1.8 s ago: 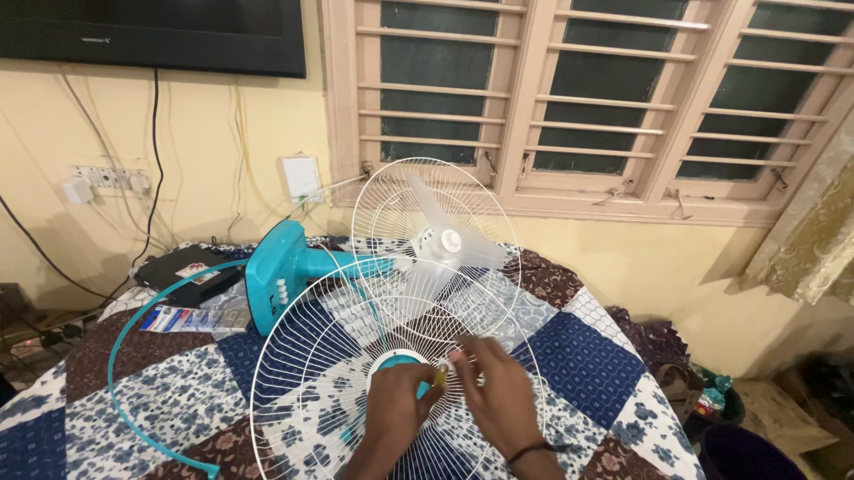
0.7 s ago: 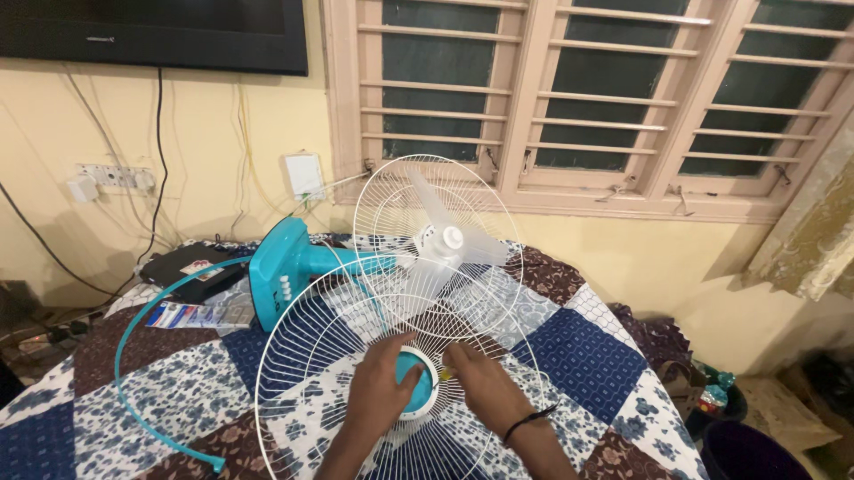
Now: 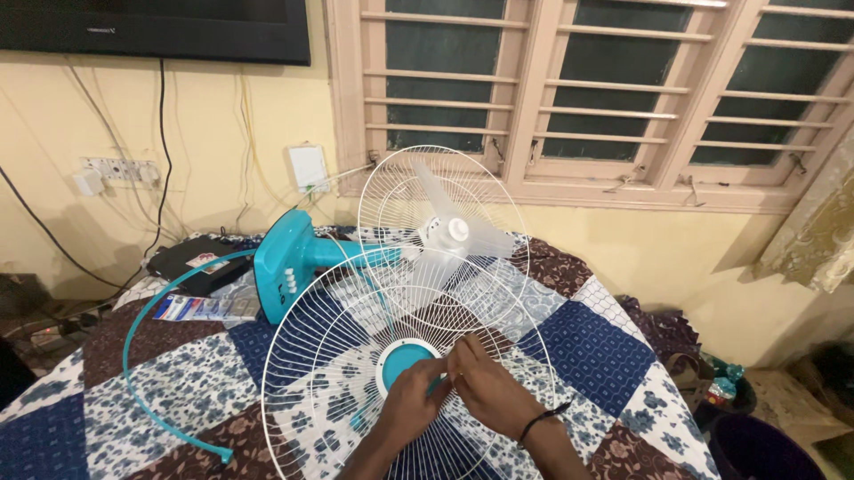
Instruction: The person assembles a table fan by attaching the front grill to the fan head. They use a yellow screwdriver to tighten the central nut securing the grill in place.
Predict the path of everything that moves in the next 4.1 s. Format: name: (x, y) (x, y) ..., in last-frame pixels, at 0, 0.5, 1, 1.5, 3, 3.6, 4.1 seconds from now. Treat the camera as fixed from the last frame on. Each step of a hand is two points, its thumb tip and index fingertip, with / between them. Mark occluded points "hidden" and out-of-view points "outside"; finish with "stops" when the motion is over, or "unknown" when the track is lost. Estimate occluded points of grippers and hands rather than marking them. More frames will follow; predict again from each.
yellow screwdriver: (447, 376) (445, 363) (474, 354) (471, 361) (449, 353) (450, 361) (443, 367)
left hand: (450, 384)/(451, 350) (446, 378)/(444, 362) (442, 413)/(416, 344) (418, 419)/(405, 329) (377, 338)/(374, 316) (438, 380)/(442, 362) (440, 375)/(444, 362)
right hand: (456, 378)/(455, 366) (451, 356)/(461, 330) (482, 344)/(484, 348) (476, 352)/(479, 348) (467, 356)/(450, 345) (453, 388)/(436, 370) (456, 362)/(467, 343)

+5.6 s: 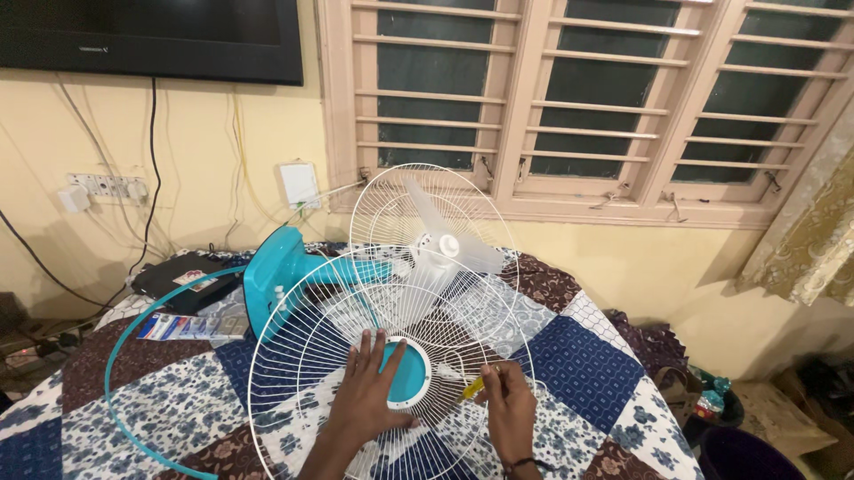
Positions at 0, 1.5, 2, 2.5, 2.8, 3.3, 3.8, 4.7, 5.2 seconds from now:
yellow screwdriver: (474, 387) (453, 362) (456, 355) (463, 361) (456, 361) (454, 363) (455, 364) (431, 364) (435, 377)
left hand: (417, 431)/(399, 341) (383, 370)/(378, 340) (427, 403)/(413, 350) (409, 379)/(405, 351) (395, 373)/(390, 347) (384, 369)/(382, 344) (380, 369)/(377, 343) (423, 388)/(421, 355) (435, 385)/(436, 371)
right hand: (485, 366)/(484, 373) (467, 357)/(468, 352) (474, 362)/(480, 346) (476, 358)/(480, 343) (467, 357)/(472, 341) (469, 358)/(472, 342) (467, 359)/(469, 343) (459, 386)/(432, 371) (444, 367)/(455, 342)

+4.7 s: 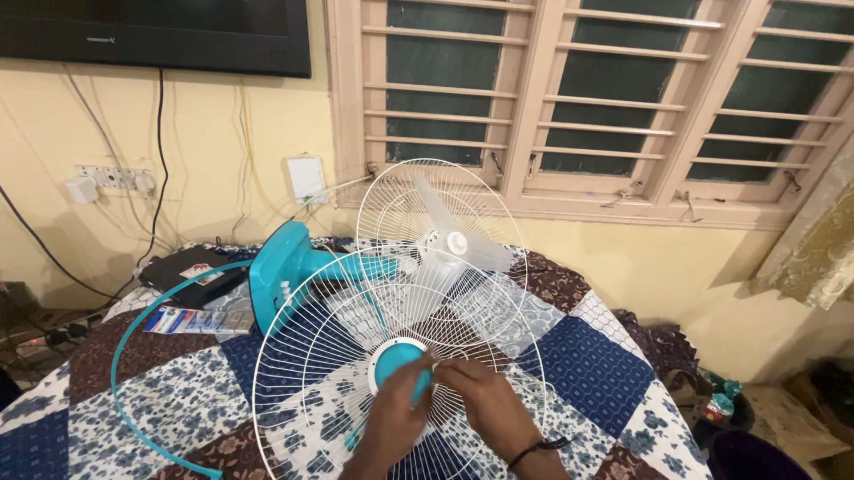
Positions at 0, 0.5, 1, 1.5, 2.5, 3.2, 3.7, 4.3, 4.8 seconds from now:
yellow screwdriver: (438, 365) (442, 380) (467, 365) (471, 368) (470, 372) (467, 376) (470, 372) (462, 360) (455, 358)
left hand: (429, 389)/(427, 356) (442, 387)/(443, 373) (428, 381)/(421, 350) (360, 360)/(355, 334) (361, 364)/(354, 339) (433, 449)/(412, 411) (407, 406)/(404, 383) (384, 376)/(376, 359) (370, 379)/(367, 356)
right hand: (467, 389)/(438, 373) (451, 371)/(462, 344) (480, 362)/(479, 355) (485, 363)/(492, 356) (483, 366)/(489, 360) (480, 371)/(489, 361) (485, 369)/(493, 359) (476, 361)/(485, 349) (468, 357)/(480, 347)

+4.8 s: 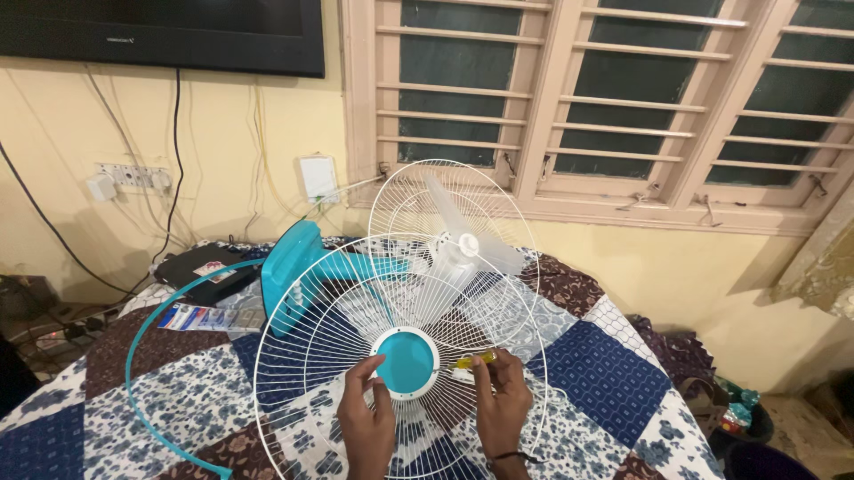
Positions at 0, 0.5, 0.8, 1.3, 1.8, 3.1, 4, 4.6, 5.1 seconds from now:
yellow screwdriver: (466, 363) (463, 364) (462, 363) (442, 363) (449, 379) (444, 373) (450, 378) (469, 364) (467, 365)
left hand: (380, 381)/(377, 359) (387, 387)/(385, 361) (390, 388)/(387, 361) (422, 378)/(414, 345) (440, 384)/(441, 368) (440, 391)/(445, 363) (440, 390)/(436, 370) (393, 380)/(393, 348) (370, 375)/(362, 342)
right hand: (479, 362)/(491, 352) (475, 361)/(485, 352) (473, 362)/(481, 352) (455, 371)/(440, 355) (462, 386)/(470, 339) (455, 399)/(446, 379) (464, 375)/(462, 367) (483, 356)/(481, 352) (480, 357)/(480, 353)

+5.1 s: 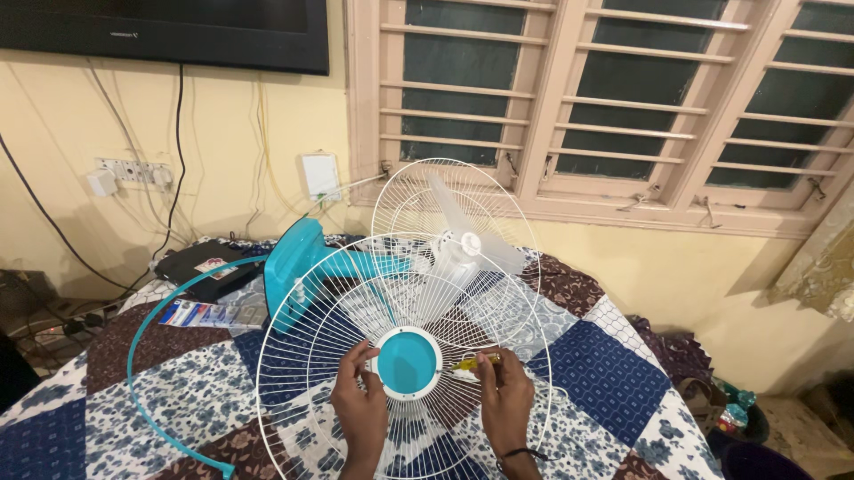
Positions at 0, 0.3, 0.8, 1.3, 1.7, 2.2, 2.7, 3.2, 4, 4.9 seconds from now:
yellow screwdriver: (468, 364) (449, 363) (444, 384) (452, 378) (476, 360) (464, 370) (462, 372) (470, 363) (442, 365) (450, 376)
left hand: (370, 373)/(363, 340) (382, 373)/(377, 340) (436, 383)/(438, 370) (436, 387)/(437, 369) (403, 376)/(401, 348) (430, 388)/(439, 369) (434, 389)/(436, 367) (374, 380)/(365, 339) (404, 378)/(401, 346) (434, 385)/(435, 366)
right hand: (481, 356)/(481, 352) (457, 368)/(451, 351) (454, 398)/(434, 366) (465, 387)/(460, 374) (493, 363)/(497, 357) (490, 362)/(483, 365) (482, 356)/(472, 363) (484, 358)/(483, 350) (458, 371)/(437, 352) (448, 383)/(448, 369)

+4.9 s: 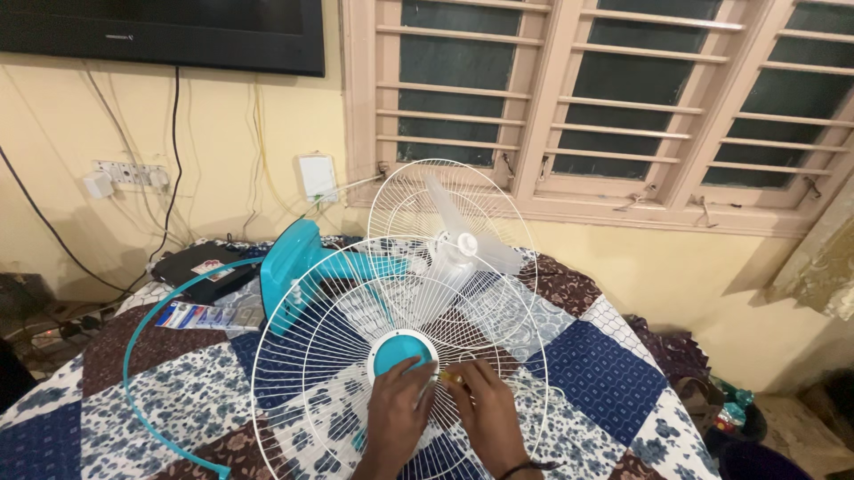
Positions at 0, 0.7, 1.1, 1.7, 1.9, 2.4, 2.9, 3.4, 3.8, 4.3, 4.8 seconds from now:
yellow screwdriver: (448, 377) (488, 349) (480, 375) (476, 372) (474, 372) (459, 368) (439, 371) (471, 373) (528, 377) (583, 387) (525, 430)
left hand: (432, 386)/(433, 367) (361, 374)/(347, 346) (379, 373)/(374, 346) (377, 377)/(371, 346) (376, 377)/(370, 346) (381, 377)/(376, 350) (436, 395)/(434, 374) (426, 384)/(422, 359) (445, 410)/(426, 362) (442, 402)/(426, 362) (441, 400)/(422, 358)
right hand: (446, 384)/(447, 370) (510, 346)/(509, 334) (497, 364)/(498, 364) (490, 363)/(495, 363) (489, 365)/(494, 363) (465, 361)/(469, 351) (461, 387)/(432, 372) (481, 377)/(473, 363) (547, 385)/(547, 387) (583, 412)/(587, 418) (531, 442)/(543, 451)

